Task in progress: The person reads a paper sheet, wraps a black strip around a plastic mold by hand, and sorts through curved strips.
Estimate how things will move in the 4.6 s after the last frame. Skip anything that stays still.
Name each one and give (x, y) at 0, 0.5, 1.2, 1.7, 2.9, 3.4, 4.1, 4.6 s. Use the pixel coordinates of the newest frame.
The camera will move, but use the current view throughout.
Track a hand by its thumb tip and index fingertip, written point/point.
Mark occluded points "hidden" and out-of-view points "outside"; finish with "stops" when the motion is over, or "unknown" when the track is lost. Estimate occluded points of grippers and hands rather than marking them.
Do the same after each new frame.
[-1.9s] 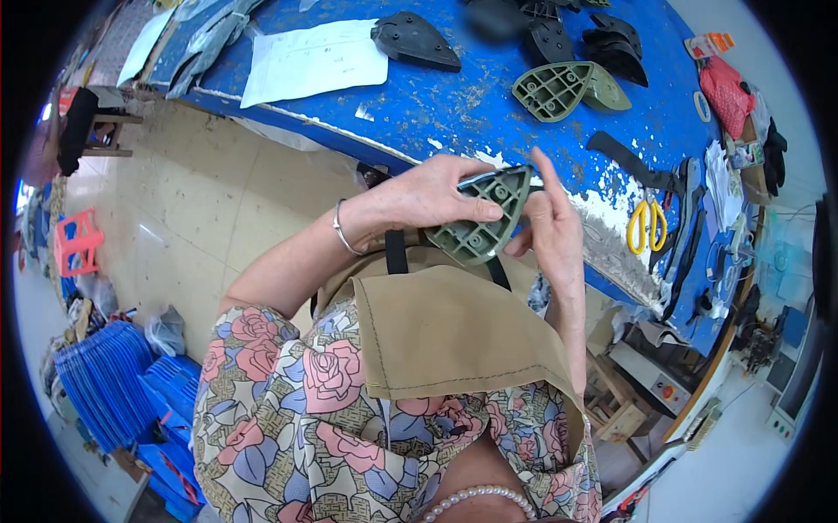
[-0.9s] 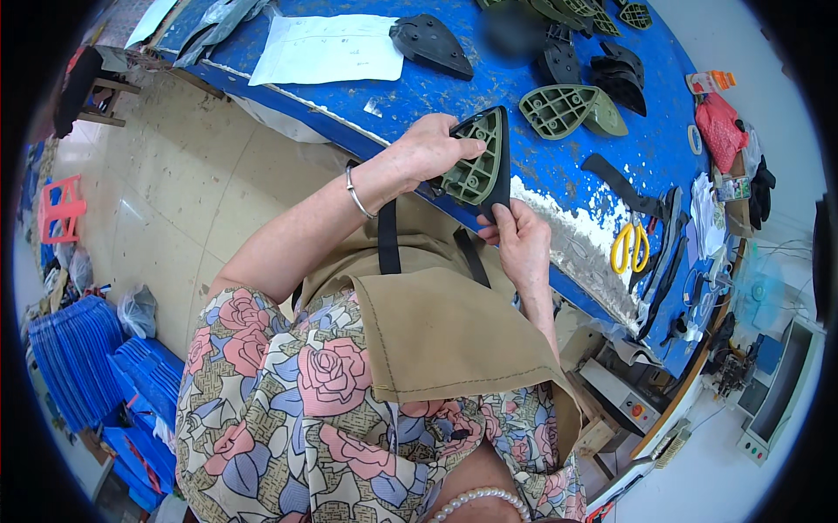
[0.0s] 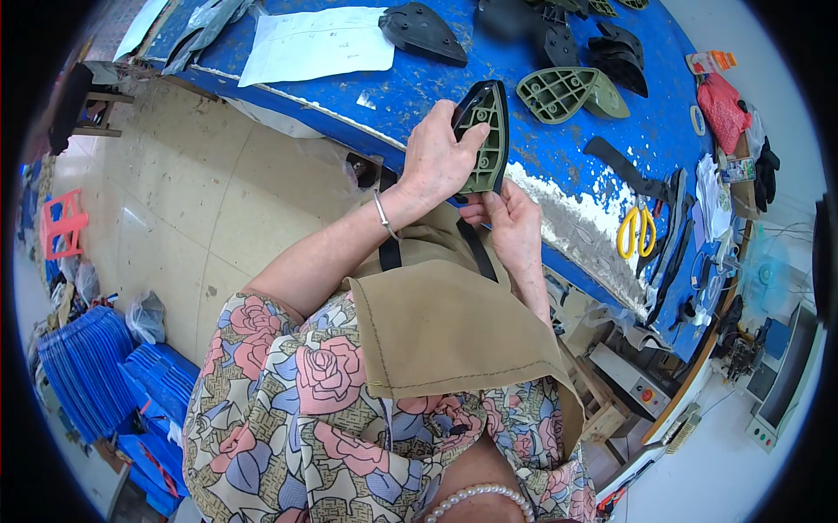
green pointed plastic mold: (482, 139) (495, 144) (484, 150) (488, 173) (483, 197) (477, 216) (476, 242) (470, 191)
glossy black wrapping strip: (501, 120) (496, 113) (477, 113) (479, 128) (504, 149) (512, 170) (506, 201) (494, 139)
left hand: (482, 127)/(460, 122) (497, 143)/(471, 118) (488, 153)/(462, 131) (501, 155)/(488, 149) (499, 194)/(482, 173) (501, 167)/(483, 190) (506, 202)/(482, 221) (479, 140)/(472, 171)
right hand: (486, 191)/(473, 185) (488, 192)/(478, 171) (485, 186)/(469, 209) (555, 174)/(531, 139) (515, 189)/(521, 154) (547, 188)/(533, 156) (505, 166)/(481, 143) (487, 192)/(524, 144)

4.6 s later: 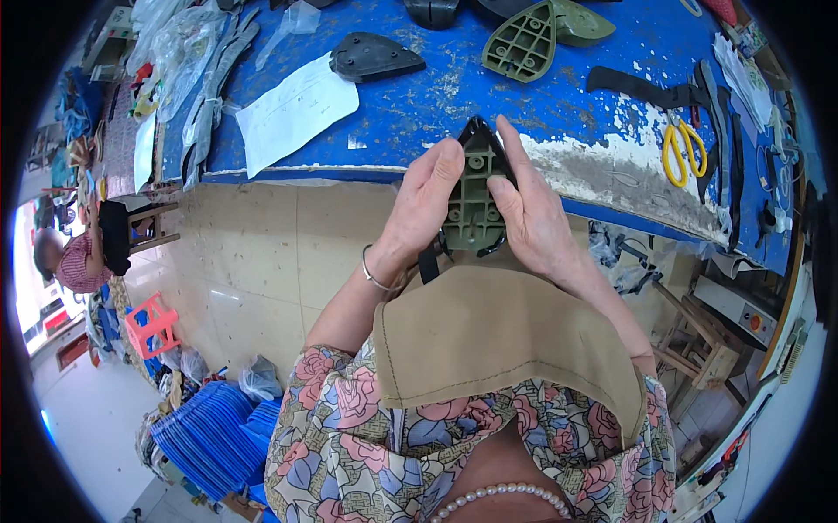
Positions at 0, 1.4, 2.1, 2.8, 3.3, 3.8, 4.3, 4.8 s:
green pointed plastic mold: (474, 190) (474, 146) (502, 182) (499, 203) (485, 180) (479, 160) (472, 150) (468, 143)
glossy black wrapping strip: (474, 128) (490, 120) (491, 162) (526, 211) (513, 151) (455, 187) (455, 175) (460, 170)
left hand: (455, 138)/(471, 167) (443, 82)/(447, 125) (484, 186)/(492, 177) (489, 156)/(498, 171) (452, 120)/(476, 133) (438, 95)/(461, 102) (421, 95)/(449, 97) (415, 101)/(443, 100)
right hand: (491, 183)/(509, 118) (491, 188)/(495, 214) (537, 183)/(539, 176) (525, 170)/(524, 176) (528, 146)/(494, 119) (508, 108)/(482, 72) (501, 129)/(493, 79) (505, 137)/(495, 99)

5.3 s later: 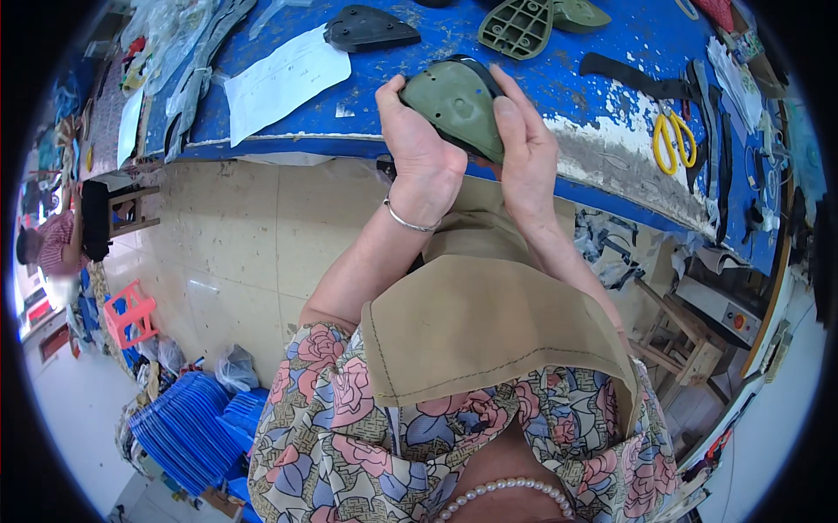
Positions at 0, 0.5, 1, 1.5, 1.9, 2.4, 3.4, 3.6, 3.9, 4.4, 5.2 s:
green pointed plastic mold: (458, 107) (490, 195) (489, 200) (485, 168) (475, 226) (472, 244) (468, 240) (470, 233) (469, 166) (465, 148) (469, 137)
glossy black wrapping strip: (461, 141) (505, 222) (491, 163) (478, 132) (480, 179) (475, 205) (465, 199) (466, 188) (468, 106) (463, 88) (491, 124)
left hand: (395, 79)/(437, 66) (451, 125)/(480, 133) (480, 180)/(482, 166) (473, 173)/(472, 156) (446, 167)/(490, 188) (468, 217)/(476, 209) (457, 204)/(468, 205) (452, 213)/(472, 214) (435, 132)/(463, 148) (429, 107)/(455, 121) (413, 114)/(460, 111)
right hand: (502, 103)/(496, 72) (510, 157)/(477, 148) (530, 136)/(487, 153) (506, 140)/(505, 114) (478, 222)/(479, 172) (497, 204)/(467, 195) (481, 232)/(468, 189) (488, 228)/(474, 188) (492, 153)/(474, 120) (497, 160)/(489, 114) (477, 193)/(498, 153)

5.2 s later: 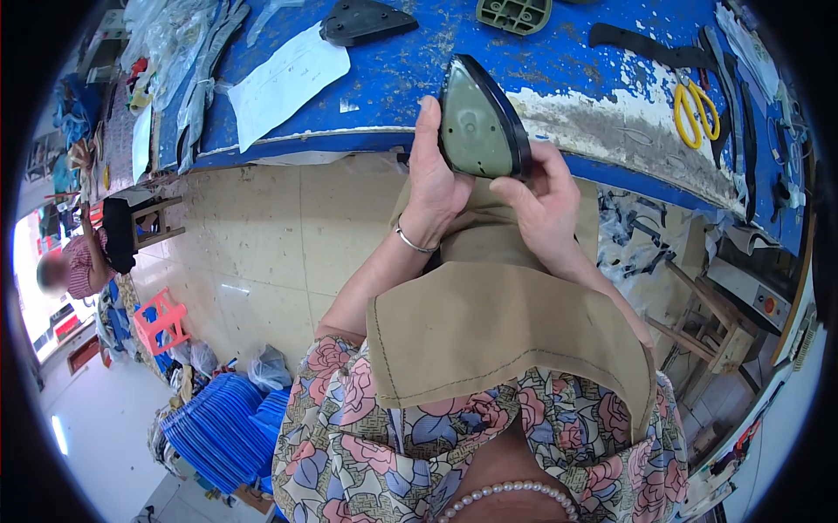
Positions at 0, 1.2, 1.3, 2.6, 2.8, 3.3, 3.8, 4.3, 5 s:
green pointed plastic mold: (478, 120) (508, 170) (510, 173) (564, 190) (566, 191) (569, 192) (570, 190) (556, 139) (356, 54)
glossy black wrapping strip: (500, 105) (525, 162) (526, 165) (569, 195) (570, 202) (579, 201) (577, 204) (578, 161) (387, 52)
left hand: (418, 102)/(468, 95) (516, 244)/(501, 133) (515, 246)/(503, 135) (524, 230)/(533, 203) (525, 225)/(539, 197) (531, 226)/(545, 199) (547, 236)/(551, 196) (523, 207)/(529, 160) (383, 105)/(368, 72)
right hand: (491, 178)/(511, 135) (505, 195)/(519, 131) (507, 191)/(520, 135) (585, 210)/(585, 140) (594, 210)/(599, 135) (570, 197)/(607, 151) (610, 166)/(604, 151) (621, 158)/(608, 137) (561, 133)/(555, 119)

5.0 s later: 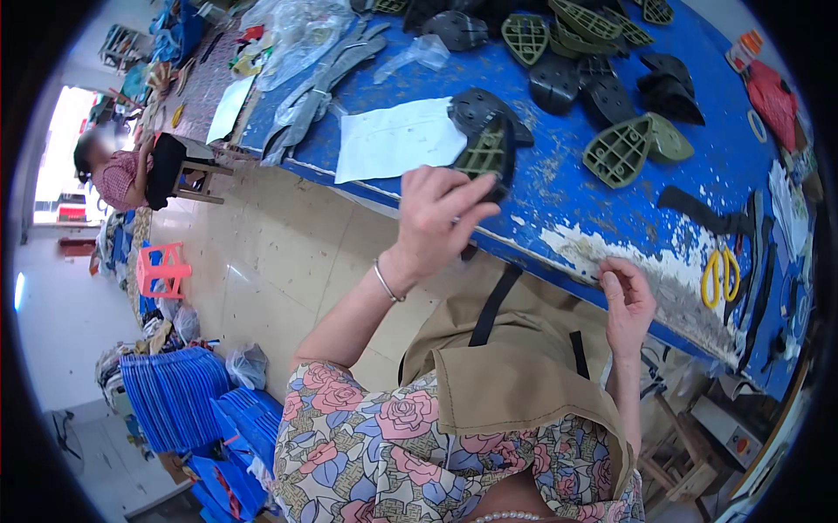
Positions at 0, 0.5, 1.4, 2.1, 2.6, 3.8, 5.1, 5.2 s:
green pointed plastic mold: (484, 157) (413, 76) (411, 83) stops
glossy black wrapping strip: (505, 163) (428, 75) (416, 97) stops
green pointed plastic mold: (618, 152) (618, 152) (605, 179) (598, 219) stops
dark curved strip: (702, 213) (702, 213) (702, 213) (707, 195) (629, 249) (762, 253) (764, 293) (764, 293)
tied bundle of gray curved strips: (318, 92) (318, 92) hidden hidden hidden (299, 58) (723, 265) (720, 275)
left hand: (488, 211)/(490, 180) (418, 106)/(417, 88) (589, 178)/(584, 157) (625, 277)/(633, 263) (626, 275)/(632, 275) (300, 62)/(299, 55) (705, 257)/(709, 224) (700, 257)/(705, 234)
right hand: (610, 276)/(609, 263) (607, 262)/(605, 252) (702, 277)/(705, 265) (731, 255)/(734, 246) (663, 299)/(670, 278) (757, 287)/(769, 278) (685, 292)/(715, 240) (686, 308)/(714, 251)

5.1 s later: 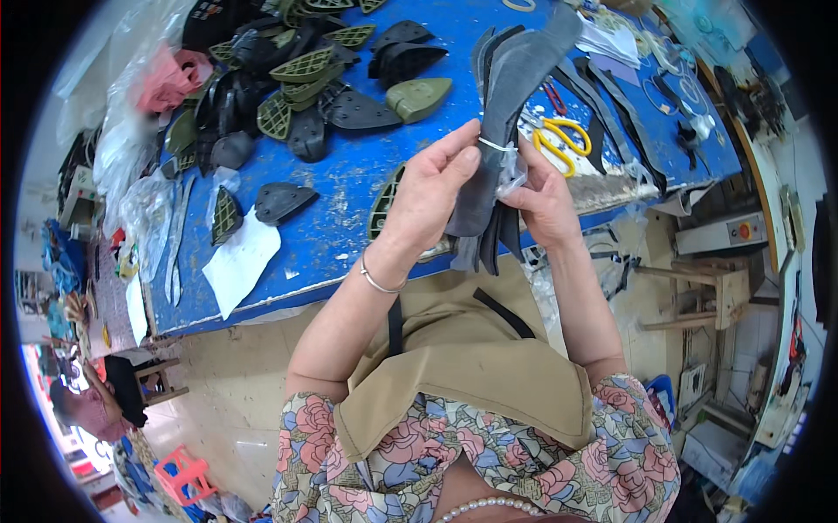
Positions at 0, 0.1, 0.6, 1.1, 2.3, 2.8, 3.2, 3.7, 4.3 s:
dark curved strip: (626, 111) (626, 111) (626, 111) (626, 111) (626, 111) (626, 111) (626, 111) (613, 97) (620, 97)
tied bundle of gray curved strips: (498, 144) (507, 153) (519, 159) (518, 161) (470, 185) (494, 127) (529, 101) stops
gray curved strip: hidden hidden hidden hidden (528, 126) (732, 181) (591, 178) (504, 157) (502, 162)
left hand: (482, 154)/(478, 125) (482, 158)/(484, 134) (486, 159)/(491, 138) (488, 158)/(487, 147) (466, 167)/(488, 185) (493, 92)/(504, 105) (600, 204)/(600, 183) (496, 123)/(512, 115) (479, 122)/(509, 110)
right hand: (498, 193)/(502, 129) (518, 203)/(512, 137) (540, 197)/(522, 150) (545, 197)/(516, 155) (559, 81)/(565, 80) (766, 173)/(765, 167) (624, 150)/(621, 142) (626, 113)/(624, 106) (632, 114)/(634, 111)

